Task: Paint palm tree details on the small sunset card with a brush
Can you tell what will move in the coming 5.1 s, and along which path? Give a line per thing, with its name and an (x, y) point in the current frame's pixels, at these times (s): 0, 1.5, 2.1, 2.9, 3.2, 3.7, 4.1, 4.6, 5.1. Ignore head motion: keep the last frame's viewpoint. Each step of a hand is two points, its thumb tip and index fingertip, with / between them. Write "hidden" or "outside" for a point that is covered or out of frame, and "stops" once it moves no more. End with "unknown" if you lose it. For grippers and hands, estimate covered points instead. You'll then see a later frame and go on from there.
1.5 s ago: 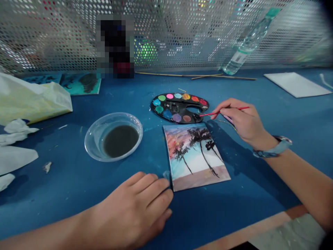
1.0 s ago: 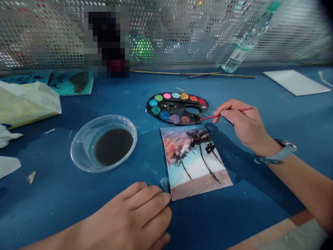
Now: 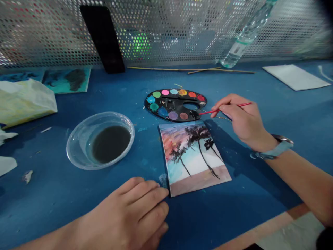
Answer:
thin red paintbrush: (224, 109) (96, 137) (98, 133) (178, 77) (174, 97) (175, 78) (160, 88) (184, 72) (187, 82)
left hand: (167, 223)/(170, 209) outside/(161, 230) (162, 249)/(161, 228) (159, 235)/(160, 221) (159, 238)/(160, 223) (160, 237)/(161, 221) stops
right hand: (218, 107)/(213, 112) (93, 127)/(102, 142) (97, 119)/(100, 135) (172, 64)/(172, 85) (171, 87)/(175, 101) (167, 72)/(168, 86) (153, 80)/(159, 92) (177, 61)/(180, 78) (180, 73)/(184, 85)

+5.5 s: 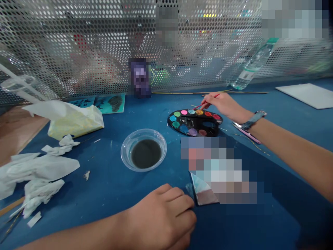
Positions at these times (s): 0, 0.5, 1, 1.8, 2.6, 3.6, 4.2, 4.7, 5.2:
thin red paintbrush: (206, 103) (208, 104) (208, 103) (208, 101) (206, 101) (239, 152) (240, 201) (240, 203) (238, 201)
left hand: (193, 233)/(191, 225) (193, 234)/(193, 226) (193, 234)/(193, 224) (193, 230)/(192, 225) (194, 228)/(190, 224) (194, 230)/(198, 223) stops
right hand: (201, 97)/(203, 106) (202, 97)/(205, 107) (202, 96)/(205, 106) (203, 95)/(205, 105) (201, 98)/(202, 105) (257, 142)/(240, 151) (242, 200)/(229, 206) (243, 203)/(229, 206) (241, 204)/(227, 204)

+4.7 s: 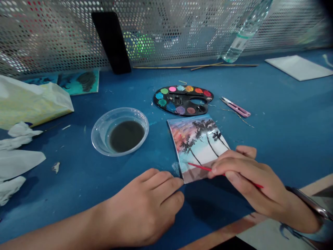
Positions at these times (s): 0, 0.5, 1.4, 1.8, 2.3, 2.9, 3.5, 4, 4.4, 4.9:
thin red paintbrush: (224, 175) (222, 173) (224, 187) (225, 183) (230, 179) (224, 190) (225, 185) (235, 171) (236, 164) (236, 174)
right hand: (226, 175)/(213, 179) (225, 176)/(211, 178) (227, 182)/(212, 183) (231, 183)/(215, 184) (234, 180)/(218, 181) (230, 187)/(216, 191) (231, 185)/(215, 187) (238, 168)/(223, 168) (238, 165)/(225, 166) (240, 171)/(226, 172)

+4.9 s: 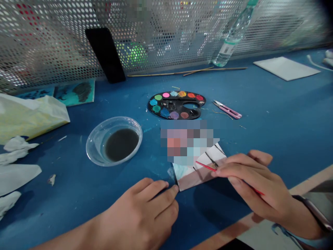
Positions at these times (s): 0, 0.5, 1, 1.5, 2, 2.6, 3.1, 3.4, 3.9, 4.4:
thin red paintbrush: (228, 177) (234, 175) (226, 182) (232, 173) (226, 171) (242, 162) (127, 130) (117, 141) (135, 104) (235, 159)
right hand: (232, 174)/(218, 176) (237, 175)/(222, 176) (229, 180)/(215, 181) (233, 173)/(220, 175) (227, 167)/(216, 169) (243, 161)/(231, 161) (115, 134)/(131, 140) (98, 139)/(120, 143) (113, 96)/(132, 112) (235, 159)/(225, 161)

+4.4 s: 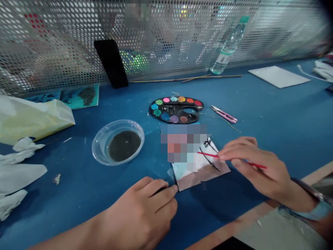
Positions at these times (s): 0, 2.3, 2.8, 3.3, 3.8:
thin red paintbrush: (231, 160) (254, 106) (248, 108) (249, 113) (261, 108)
white paper tissue: (23, 108) hidden (162, 243) (176, 203) (199, 157)
right hand: (231, 160)/(221, 161) (257, 99)/(241, 101) (254, 102)/(237, 107) (253, 107)/(237, 113) (265, 100)/(247, 108)

